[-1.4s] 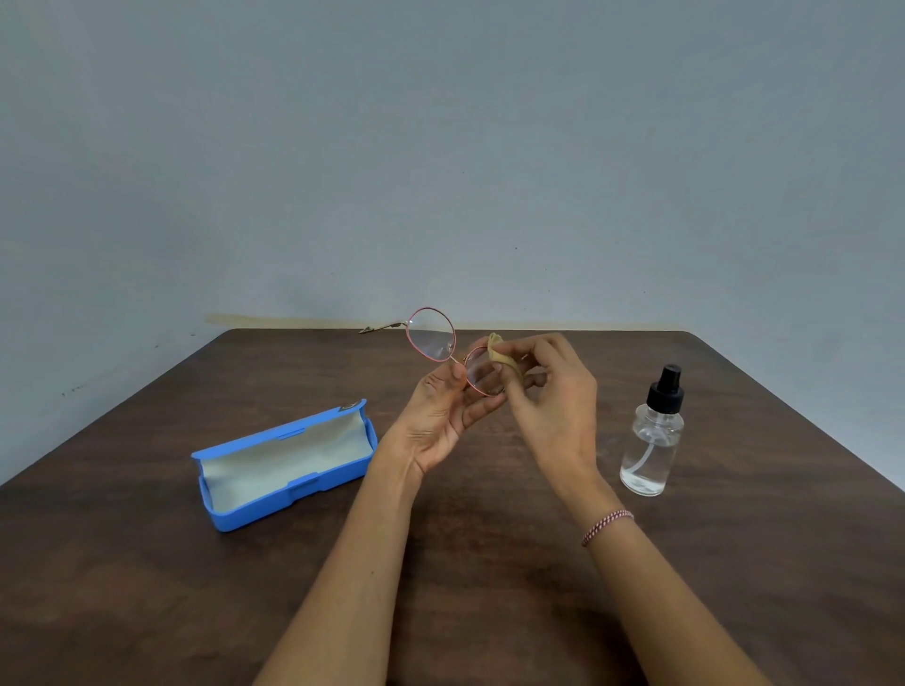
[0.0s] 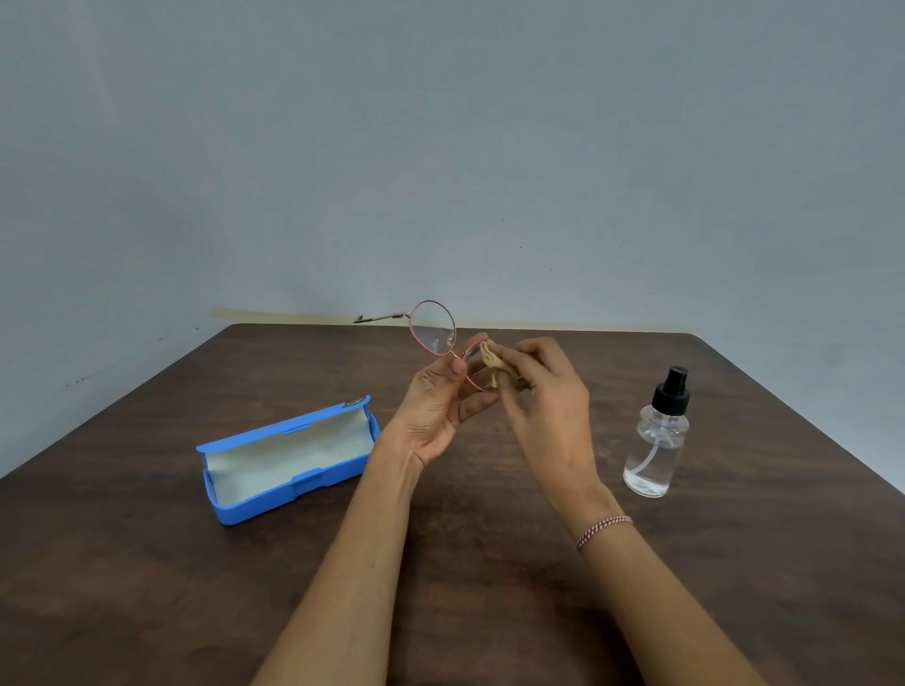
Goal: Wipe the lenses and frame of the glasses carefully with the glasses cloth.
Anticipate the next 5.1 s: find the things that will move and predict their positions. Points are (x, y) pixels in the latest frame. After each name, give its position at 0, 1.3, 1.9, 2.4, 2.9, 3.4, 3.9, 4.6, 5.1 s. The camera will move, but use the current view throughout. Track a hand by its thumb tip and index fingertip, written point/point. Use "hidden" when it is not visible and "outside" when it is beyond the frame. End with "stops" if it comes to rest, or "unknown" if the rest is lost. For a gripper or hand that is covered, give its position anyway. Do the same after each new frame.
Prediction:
pink wire-frame glasses: (457, 355) (451, 350) (450, 351) (445, 349) (453, 352) (453, 353) (430, 345) (443, 351) (427, 348)
yellow glasses cloth: (495, 361) (475, 364) (482, 359) (484, 356) (477, 356) (479, 353) (483, 368) (463, 373) (457, 382)
left hand: (476, 366)/(496, 345) (471, 361)/(490, 338) (470, 364)/(489, 341) (469, 359)/(490, 340) (474, 360)/(495, 347) (473, 362)/(496, 355) (453, 350)/(478, 337) (460, 358)/(488, 347) (444, 354)/(473, 338)
right hand: (499, 371)/(492, 342) (488, 381)/(474, 350) (494, 375)/(482, 343) (497, 374)/(485, 343) (493, 375)/(479, 341) (496, 376)/(478, 338) (486, 383)/(483, 358) (481, 388)/(459, 359) (474, 399)/(454, 374)

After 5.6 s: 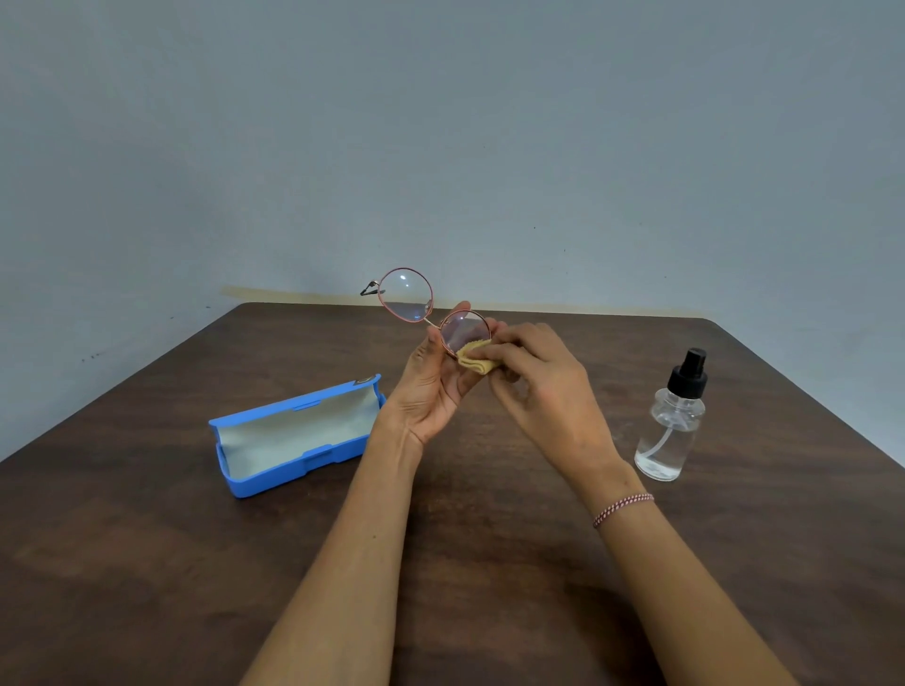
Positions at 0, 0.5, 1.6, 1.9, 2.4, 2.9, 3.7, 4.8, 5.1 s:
pink wire-frame glasses: (431, 324) (456, 333) (468, 340) (455, 329) (472, 330) (473, 323) (469, 356) (477, 354) (464, 352)
yellow glasses cloth: (477, 358) (497, 340) (491, 339) (501, 347) (515, 338) (519, 345) (500, 362) (544, 359) (532, 348)
left hand: (450, 326)/(480, 308) (477, 339)/(506, 325) (489, 350)/(509, 340) (479, 340)/(491, 316) (491, 336)/(509, 316) (478, 326)/(507, 319) (485, 345)/(500, 357) (505, 357)/(510, 356) (491, 350)/(498, 350)
right hand: (495, 366)/(475, 346) (515, 355)/(502, 324) (512, 358)/(497, 325) (503, 357)/(500, 333) (523, 349)/(513, 327) (508, 351)/(516, 330) (501, 384)/(497, 353) (536, 368)/(533, 361) (559, 347)/(529, 346)

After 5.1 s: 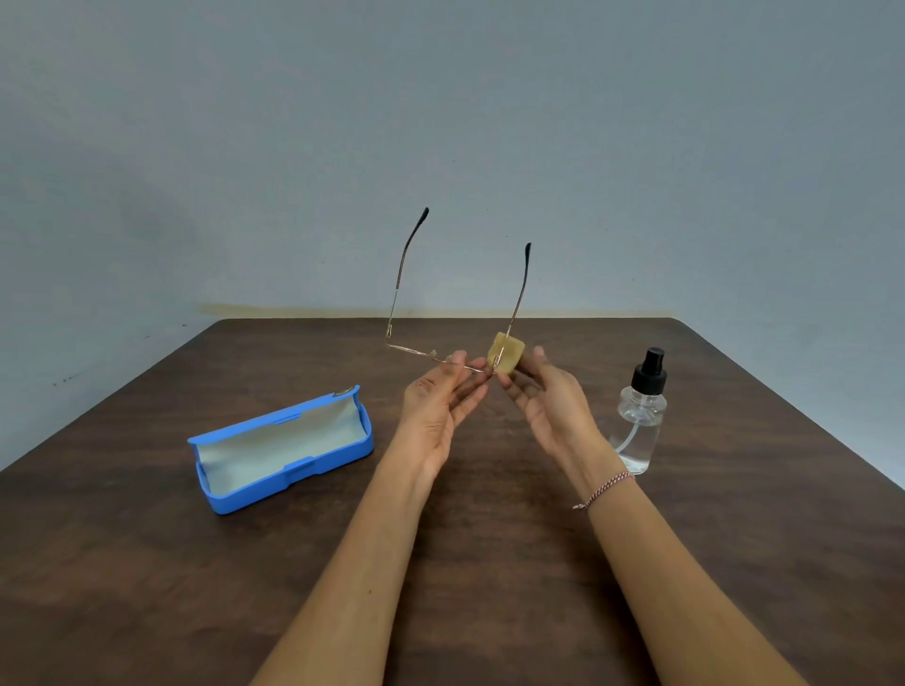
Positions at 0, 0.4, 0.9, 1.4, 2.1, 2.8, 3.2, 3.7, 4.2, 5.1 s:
pink wire-frame glasses: (440, 359) (454, 358) (451, 357) (455, 361) (436, 351) (439, 340) (442, 339) (442, 334) (448, 341) (447, 344)
yellow glasses cloth: (505, 352) (512, 362) (512, 355) (517, 357) (547, 304) (566, 300) (576, 314) (499, 358) (514, 351) (509, 350)
left hand: (465, 356)/(472, 356) (478, 361)/(485, 354) (476, 359)/(485, 352) (477, 364)/(486, 356) (441, 355)/(463, 359) (442, 348)/(460, 348) (452, 355)/(463, 352) (458, 351)/(468, 347) (472, 357)/(473, 348) (471, 359)/(473, 347)
right hand: (530, 350)/(502, 350) (503, 366)/(504, 362) (500, 360)/(503, 352) (506, 358)/(509, 355) (535, 309)/(555, 293) (550, 305)/(565, 296) (561, 309)/(573, 307) (481, 363)/(490, 358) (501, 355)/(509, 349) (503, 351)/(508, 348)

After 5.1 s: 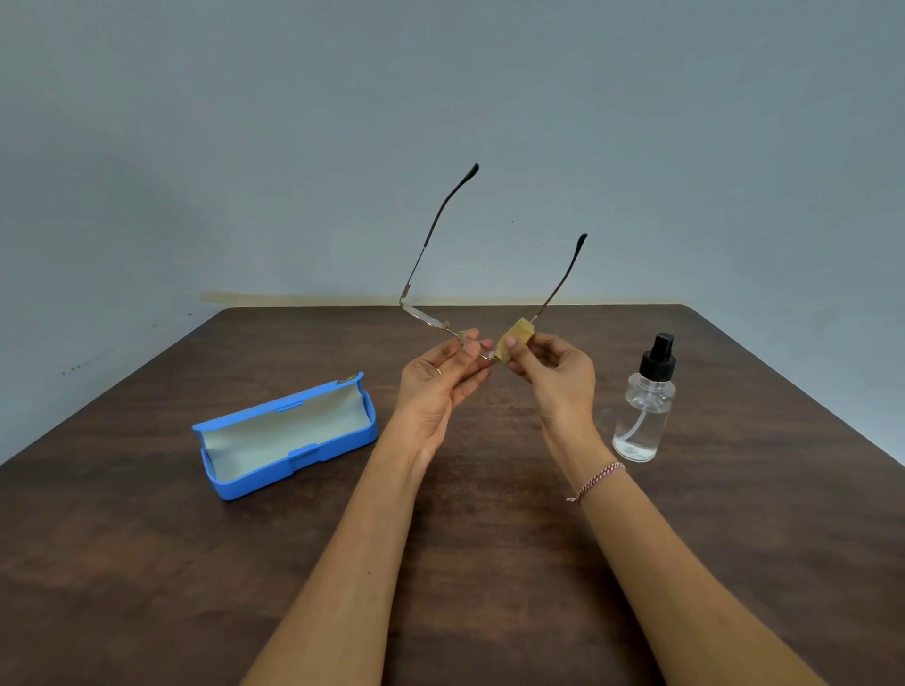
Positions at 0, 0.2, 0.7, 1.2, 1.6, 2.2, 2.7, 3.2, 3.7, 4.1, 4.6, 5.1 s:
pink wire-frame glasses: (451, 331) (452, 331) (441, 322) (439, 320) (448, 325) (452, 335) (468, 345) (487, 350) (477, 343) (494, 363) (504, 370) (504, 373)
yellow glasses cloth: (515, 337) (537, 323) (568, 276) (557, 292) (557, 305) (515, 333) (532, 333) (547, 332) (545, 331) (498, 328) (494, 332) (485, 338)
left hand: (475, 346)/(477, 334) (471, 344)/(479, 339) (445, 336)/(464, 333) (445, 337)/(463, 331) (465, 343)/(474, 331) (480, 350)/(479, 330) (471, 343)/(470, 331) (470, 350)/(465, 335) (464, 347)/(452, 332) (490, 365)/(471, 344) (508, 375)/(483, 348) (513, 376)/(499, 349)
right hand: (508, 338)/(513, 335) (532, 319)/(537, 317) (557, 280)/(582, 262) (550, 290)/(564, 283) (549, 303)/(553, 302) (509, 333)/(515, 329) (525, 337)/(528, 330) (538, 338)/(551, 332) (537, 337)/(552, 330) (496, 339)/(494, 327) (491, 341)/(495, 327) (478, 347)/(486, 335)

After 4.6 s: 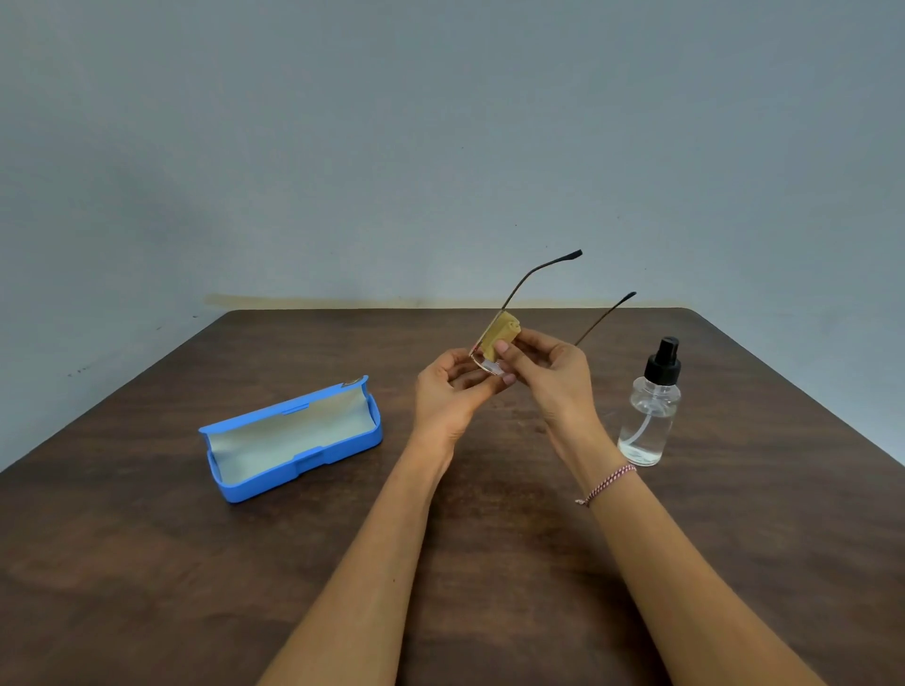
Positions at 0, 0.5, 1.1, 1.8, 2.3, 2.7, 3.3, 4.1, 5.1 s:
yellow glasses cloth: (499, 335) (490, 341) (509, 327) (529, 311) (528, 314) (565, 287) (550, 295) (492, 342) (508, 335)
left hand: (513, 379)/(488, 352) (518, 379)/(504, 352) (527, 390)/(506, 363) (528, 396)/(506, 366) (525, 396)/(500, 365) (520, 398)/(496, 366) (518, 396)/(497, 362) (512, 380)/(497, 351) (513, 378)/(489, 337)
right hand: (496, 344)/(500, 330) (483, 350)/(491, 339) (505, 333)/(505, 327) (525, 315)/(526, 311) (524, 318)/(526, 313) (561, 294)/(566, 286) (542, 305)/(547, 296) (487, 350)/(490, 337) (495, 337)/(500, 337)

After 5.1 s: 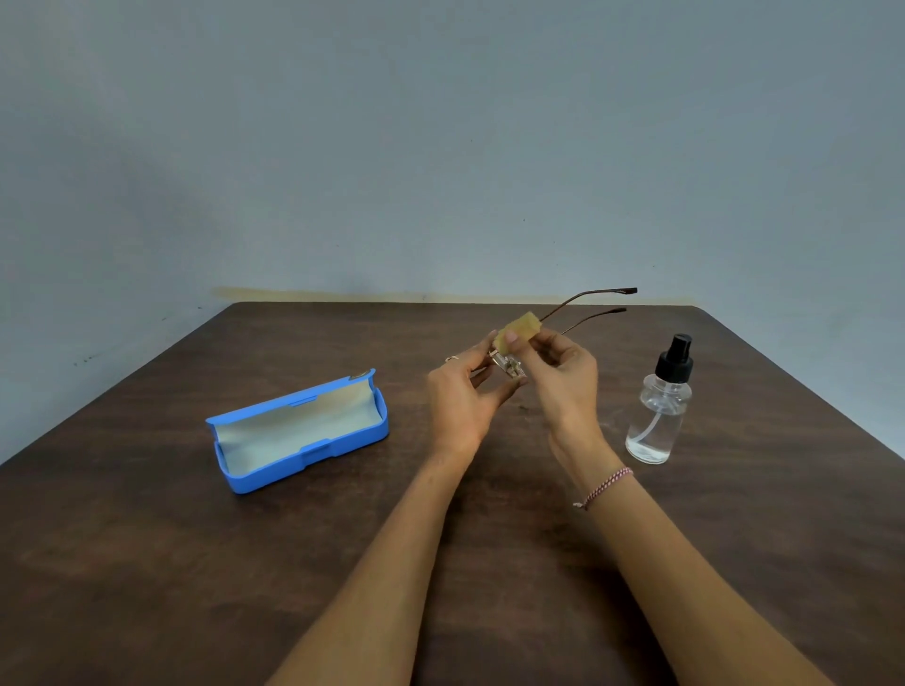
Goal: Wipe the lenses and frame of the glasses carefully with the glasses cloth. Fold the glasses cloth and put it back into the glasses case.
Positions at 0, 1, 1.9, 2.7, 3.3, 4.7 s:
pink wire-frame glasses: (509, 366) (508, 365) (497, 361) (476, 355) (471, 351) (506, 387)
yellow glasses cloth: (518, 331) (548, 305) (595, 284) (592, 297) (497, 436) (511, 467)
left hand: (522, 374)/(498, 333) (523, 383)/(489, 338) (503, 382)/(475, 341) (486, 370)/(454, 337) (481, 362)/(446, 334) (452, 371)/(455, 368)
right hand: (505, 333)/(510, 333) (539, 306)/(548, 299) (596, 291)/(597, 285) (596, 302)/(590, 295) (494, 431)/(491, 416) (553, 372)/(557, 366)

